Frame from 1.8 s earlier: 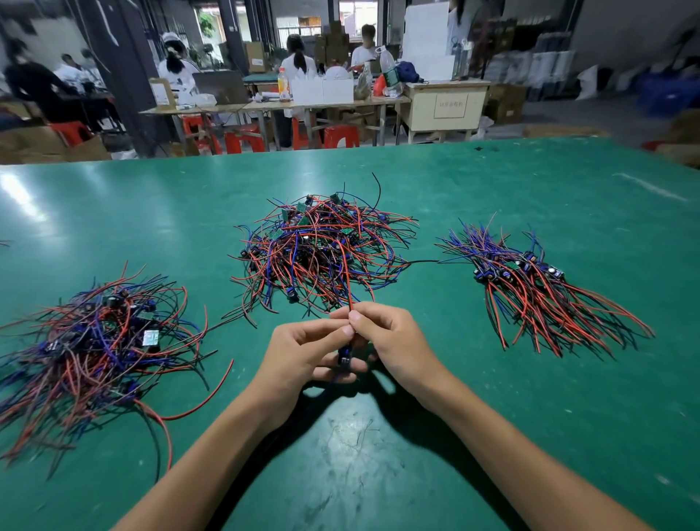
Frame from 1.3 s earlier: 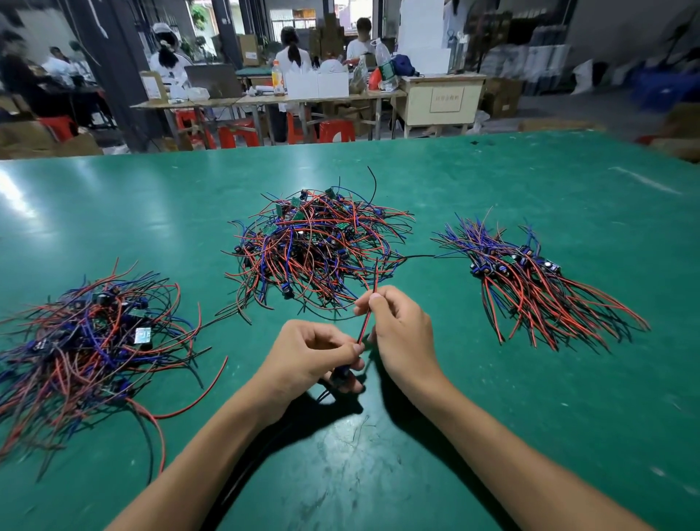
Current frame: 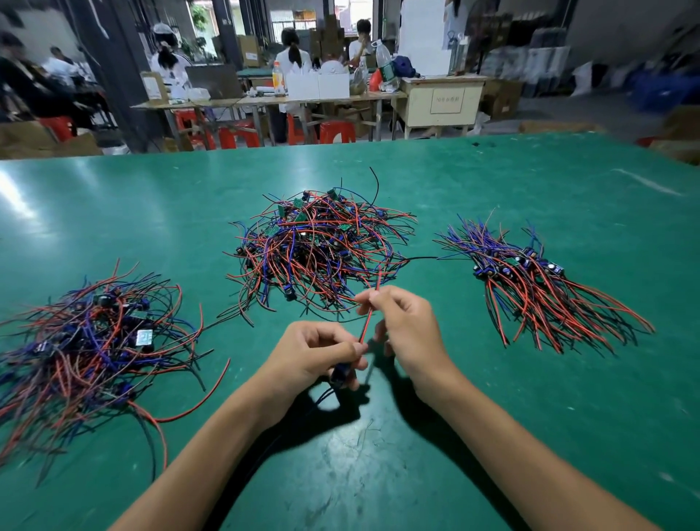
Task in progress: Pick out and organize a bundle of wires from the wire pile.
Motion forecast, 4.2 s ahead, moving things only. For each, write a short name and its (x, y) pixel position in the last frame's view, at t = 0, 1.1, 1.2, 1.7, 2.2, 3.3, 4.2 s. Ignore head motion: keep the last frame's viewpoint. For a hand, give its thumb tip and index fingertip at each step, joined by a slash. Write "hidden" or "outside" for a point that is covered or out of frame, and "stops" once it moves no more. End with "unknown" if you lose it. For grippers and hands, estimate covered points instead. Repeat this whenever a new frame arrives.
small circuit module with red, black and blue wires: (341, 372) (350, 296) (356, 296) (373, 307) (353, 357) (349, 371) (353, 333)
left hand: (370, 350)/(360, 360) (320, 298)/(320, 294) (323, 298)/(323, 295) (333, 299)/(343, 296) (362, 338)/(369, 345) (368, 355)/(367, 367) (347, 319)/(366, 330)
right hand: (370, 294)/(355, 302) (365, 281)/(355, 297) (365, 281)/(359, 296) (375, 285)/(365, 296) (356, 310)/(352, 309) (399, 289)/(395, 288) (363, 300)/(349, 311)

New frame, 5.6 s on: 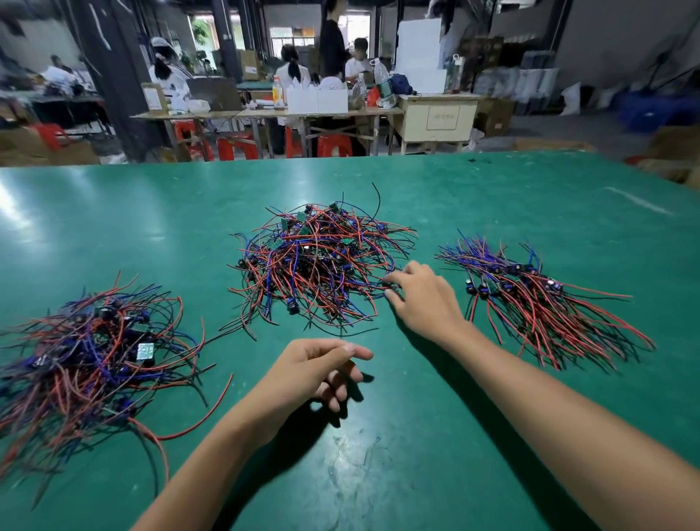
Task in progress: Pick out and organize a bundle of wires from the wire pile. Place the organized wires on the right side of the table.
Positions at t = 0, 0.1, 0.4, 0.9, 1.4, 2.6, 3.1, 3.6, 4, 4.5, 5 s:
small green circuit board with wires: hidden hidden hidden (353, 303) (353, 303) (352, 317) (352, 303) (349, 299) (321, 284) (277, 283) (98, 312)
left hand: (353, 344)/(372, 356) (350, 343)/(369, 354) (352, 342)/(371, 355) (351, 343)/(370, 355) (352, 340)/(373, 351) (158, 264)/(148, 231) (356, 332)/(357, 298) (334, 307)/(344, 323) (308, 295)/(327, 299) (299, 289)/(314, 296) (214, 295)/(177, 250)
right hand: (386, 287)/(385, 280) (384, 285)/(389, 284) (386, 302)/(392, 301) (403, 311)/(407, 312) (403, 292)/(391, 286) (393, 314)/(390, 316) (406, 288)/(398, 294) (407, 286)/(397, 286) (367, 315)/(363, 317) (340, 322)/(331, 320) (350, 339)/(346, 324)

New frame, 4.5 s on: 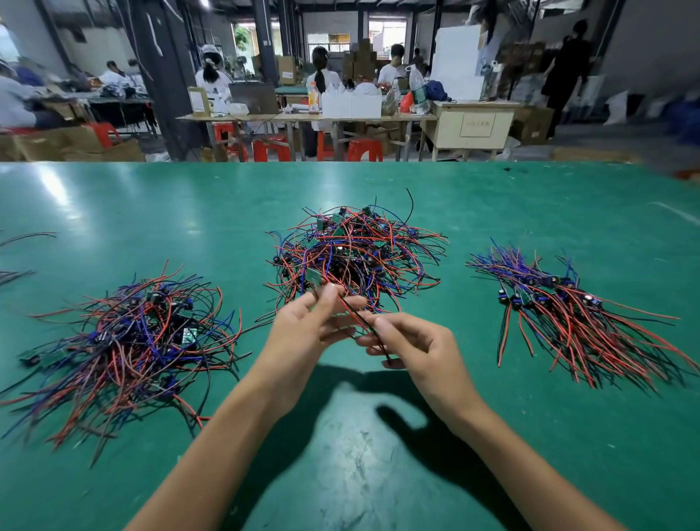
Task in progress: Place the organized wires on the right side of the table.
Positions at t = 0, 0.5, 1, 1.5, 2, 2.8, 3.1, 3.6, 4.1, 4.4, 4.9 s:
small green circuit board with wires: (315, 279) (154, 295) hidden hidden hidden hidden hidden hidden hidden hidden hidden
small green circuit board with wires: hidden (322, 303) (350, 296) (351, 312) (346, 299) (179, 297) hidden hidden hidden hidden hidden
blue wire lead: hidden hidden (371, 350) (371, 350) (371, 350) (371, 350) (367, 344) (373, 307) hidden hidden hidden
left hand: (336, 287)/(349, 295) (255, 287)/(224, 243) (338, 329)/(344, 298) (351, 313)/(349, 307) (341, 283)/(366, 296) (195, 264)/(190, 240) (217, 258)/(239, 252) (345, 320)/(345, 319) (207, 253)/(228, 244) (243, 264)/(242, 254) (277, 291)/(285, 274)
right hand: (373, 320)/(364, 319) (379, 339)/(376, 325) (396, 324)/(395, 326) (416, 303)/(418, 308) (424, 298)/(420, 305) (392, 329)/(396, 333) (385, 350)/(390, 353) (403, 313)/(404, 322) (413, 320)/(413, 306) (413, 286)/(417, 279) (445, 286)/(443, 292)

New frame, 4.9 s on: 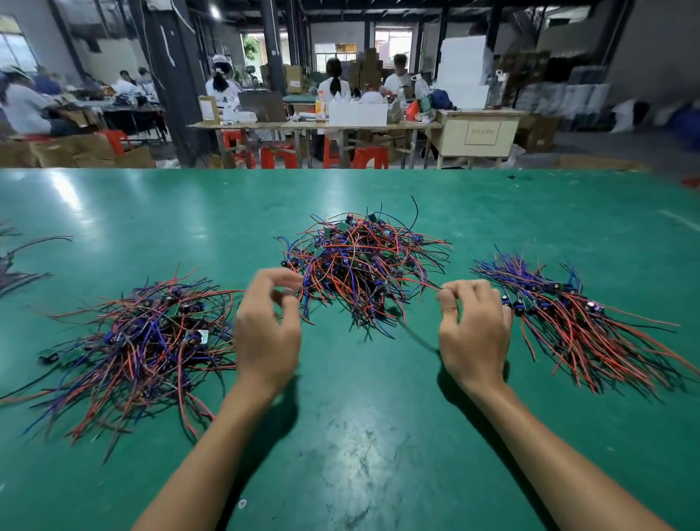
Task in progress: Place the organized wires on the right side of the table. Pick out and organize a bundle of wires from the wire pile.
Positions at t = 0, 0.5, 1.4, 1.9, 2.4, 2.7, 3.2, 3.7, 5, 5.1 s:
small circuit module with red, black and blue wires: (392, 301) (397, 330) (374, 321) (371, 332) (388, 321) (387, 345) (369, 356) (374, 370) (368, 331) (358, 319)
left hand: (286, 294)/(295, 277) (389, 335)/(391, 329) (357, 327)/(358, 321) (348, 340)/(349, 342) (375, 339)/(373, 335) (378, 305)/(381, 313) (383, 336)/(389, 339) (385, 347)/(389, 357) (374, 311)/(386, 314) (356, 299)/(366, 298)
right hand: (449, 290)/(447, 296) (476, 288)/(456, 295) (456, 300)/(443, 309) (402, 331)/(409, 340) (406, 311)/(393, 314) (394, 320)/(379, 325) (384, 328)/(369, 328) (388, 326)/(368, 333) (379, 339)/(377, 340) (351, 368)/(355, 352)

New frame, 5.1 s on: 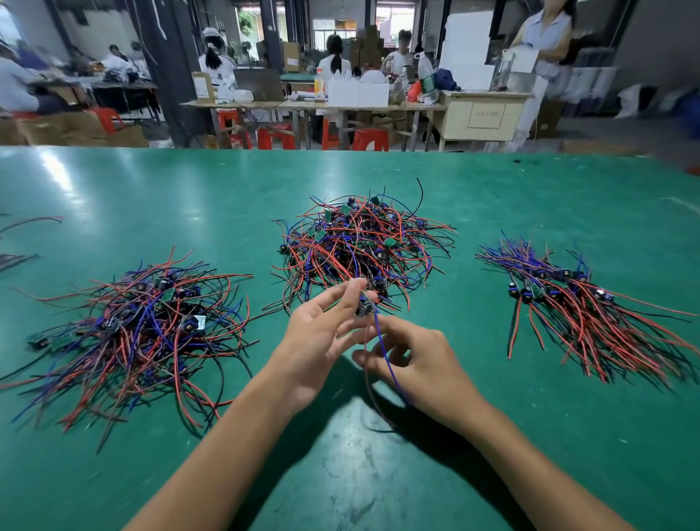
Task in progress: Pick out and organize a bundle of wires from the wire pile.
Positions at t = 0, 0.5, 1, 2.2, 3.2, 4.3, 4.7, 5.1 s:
small circuit module with red, black and blue wires: (363, 305) (357, 297) (381, 303) (383, 339) (397, 376) (408, 333) (409, 318) (417, 299)
left hand: (363, 285)/(372, 284) (346, 276)/(345, 286) (397, 313)/(373, 284) (392, 316)/(403, 322) (415, 356)/(427, 369) (394, 345)/(402, 329) (383, 326)/(388, 309) (379, 315)/(385, 326)
right hand: (355, 357)/(360, 340) (387, 300)/(381, 305) (411, 288)/(405, 294) (400, 295)/(397, 305) (453, 287)/(435, 285) (432, 286)/(416, 282) (432, 291)/(421, 277) (444, 280)/(437, 274)

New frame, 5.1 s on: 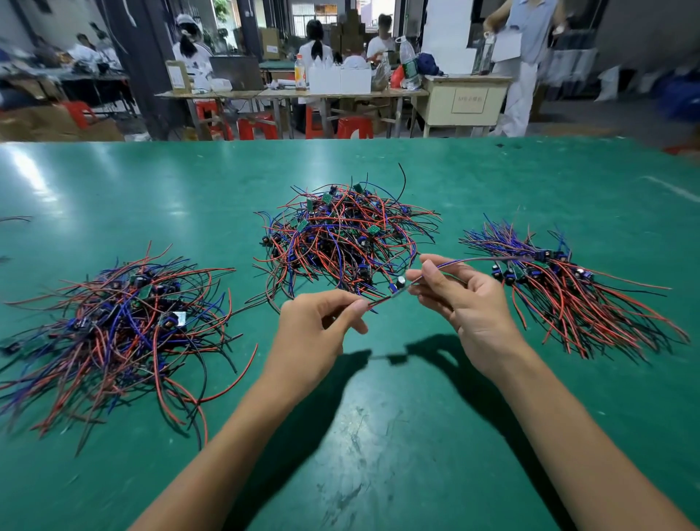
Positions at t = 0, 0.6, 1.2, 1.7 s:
small circuit module with red, black and blue wires: (398, 285) (455, 279) (493, 269) (495, 269)
left hand: (362, 302)/(369, 314) (368, 299)/(389, 327) (359, 300)/(376, 326) (345, 299)/(361, 321)
right hand: (426, 264)/(419, 259) (472, 243)/(463, 243) (502, 252)/(532, 243) (368, 274)/(380, 270)

